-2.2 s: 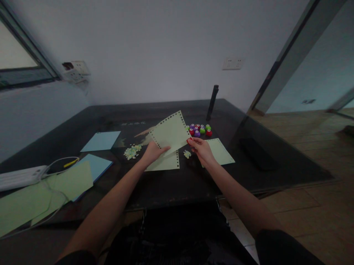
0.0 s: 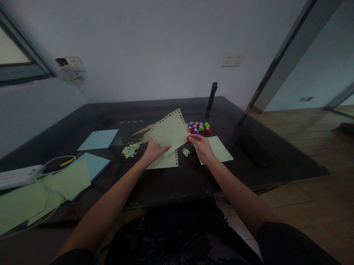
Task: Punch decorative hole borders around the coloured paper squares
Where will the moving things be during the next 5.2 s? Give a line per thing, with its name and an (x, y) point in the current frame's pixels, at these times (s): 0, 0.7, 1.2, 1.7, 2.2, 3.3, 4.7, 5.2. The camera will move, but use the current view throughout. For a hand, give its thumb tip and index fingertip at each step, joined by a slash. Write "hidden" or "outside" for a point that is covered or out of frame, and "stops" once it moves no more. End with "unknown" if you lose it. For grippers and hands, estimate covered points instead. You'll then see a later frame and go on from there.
light green paper square with punched border: (169, 131) (171, 130) (168, 127) (166, 126) (168, 128) (168, 128) (180, 133) (213, 137)
small red craft punch: (189, 138) (191, 138) (188, 139) (191, 142) (189, 143) (211, 122) hidden hidden
left hand: (169, 146)/(168, 136) (169, 144)/(168, 136) (167, 141)/(165, 134) (166, 141)/(164, 134) (166, 141)/(165, 133) (162, 139)/(164, 138) (169, 141)/(170, 142) (197, 142)/(193, 129)
right hand: (188, 138)/(190, 137) (189, 137)/(190, 135) (187, 138)/(187, 136) (191, 134)/(188, 143) (186, 140)/(187, 143) (207, 122)/(207, 118) (190, 134)/(194, 133) (220, 136)/(220, 132)

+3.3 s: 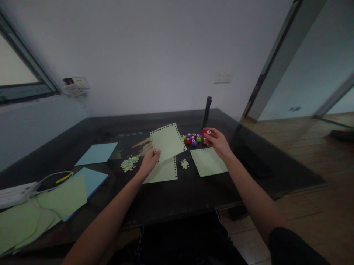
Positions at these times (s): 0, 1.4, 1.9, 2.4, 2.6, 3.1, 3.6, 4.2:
light green paper square with punched border: (168, 142) (179, 147) (212, 149) (216, 160) (216, 160) (212, 161) stops
small red craft punch: (207, 134) hidden hidden (196, 144) stops
left hand: (161, 151)/(163, 150) (168, 153)/(169, 154) (195, 153)/(191, 141) (199, 164)/(198, 157) (199, 165)/(198, 157) (174, 153)/(174, 153) (155, 160)/(154, 153) (155, 157)/(152, 147)
right hand: (203, 134)/(204, 130) (188, 146)/(192, 145) (217, 147)/(217, 143) (220, 155)/(218, 150) (219, 156)/(218, 150) (215, 149)/(214, 147) (170, 160)/(169, 150) (170, 154)/(171, 152)

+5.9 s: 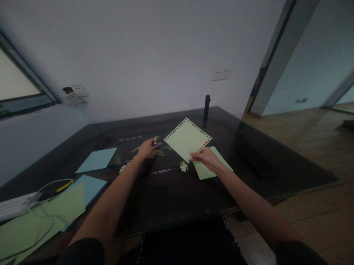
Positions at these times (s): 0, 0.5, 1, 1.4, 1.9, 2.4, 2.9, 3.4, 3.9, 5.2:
light green paper square with punched border: (188, 138) (187, 134) (180, 135) (180, 135) (174, 141) (178, 161) (174, 147) (177, 145) (179, 151) (181, 151)
small purple craft punch: (155, 144) (164, 156) (173, 157) (175, 159) (175, 159) (177, 160) stops
left hand: (158, 145)/(155, 144) (170, 157)/(170, 153) (176, 160)/(176, 155) (178, 162)/(176, 156) (179, 162)/(176, 158) (177, 162)/(174, 156) (179, 161)/(178, 163) (180, 162)/(179, 162) (180, 162)/(178, 162) (182, 163)/(181, 161)
right hand: (190, 154)/(190, 150) (189, 149)/(190, 147) (183, 151)/(184, 149) (182, 152)/(184, 150) (180, 154)/(181, 153) (185, 155)/(184, 155) (181, 155)/(181, 154) (180, 155)/(181, 155) (181, 155)/(181, 154) (182, 155)/(184, 155)

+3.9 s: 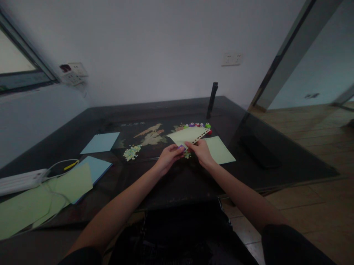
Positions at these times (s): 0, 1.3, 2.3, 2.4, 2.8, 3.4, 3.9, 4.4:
light green paper square with punched border: (188, 135) (191, 134) (200, 133) (200, 133) (209, 124) (219, 138) (215, 145) (212, 149)
small purple craft punch: (183, 148) (183, 148) (182, 154) (182, 153) (178, 147) (187, 133) (191, 132) (191, 135)
left hand: (185, 149)/(183, 149) (186, 150)/(185, 148) (182, 160)/(189, 149) (182, 159)/(188, 148) (181, 150)/(181, 145) (192, 135)/(190, 137) (191, 135)/(189, 134) (203, 163)/(201, 153)
right hand: (185, 142)/(185, 142) (186, 142)/(188, 143) (195, 137)/(195, 137) (195, 137)/(195, 136) (204, 130)/(205, 130) (234, 143)/(229, 139) (228, 149)/(228, 145) (225, 151)/(225, 145)

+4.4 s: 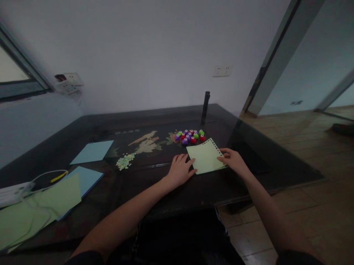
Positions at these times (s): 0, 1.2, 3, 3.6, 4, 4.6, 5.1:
left hand: (197, 170)/(195, 160) (182, 196)/(176, 199) stops
right hand: (218, 158)/(218, 152) (186, 191)/(194, 193) (263, 161)/(261, 155) (260, 162)/(260, 156) (260, 163)/(258, 158) stops

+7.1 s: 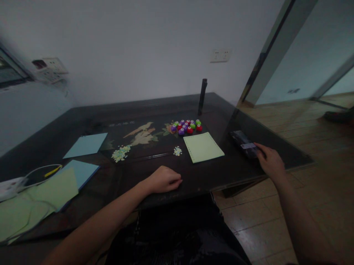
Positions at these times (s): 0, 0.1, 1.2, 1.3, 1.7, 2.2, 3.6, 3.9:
right hand: (257, 151)/(254, 143) (258, 151)/(254, 144) (257, 151)/(255, 144) (258, 151)/(255, 144) (262, 150)/(259, 153) (191, 153)/(199, 160) (198, 133)/(201, 134) (199, 131)/(202, 133)

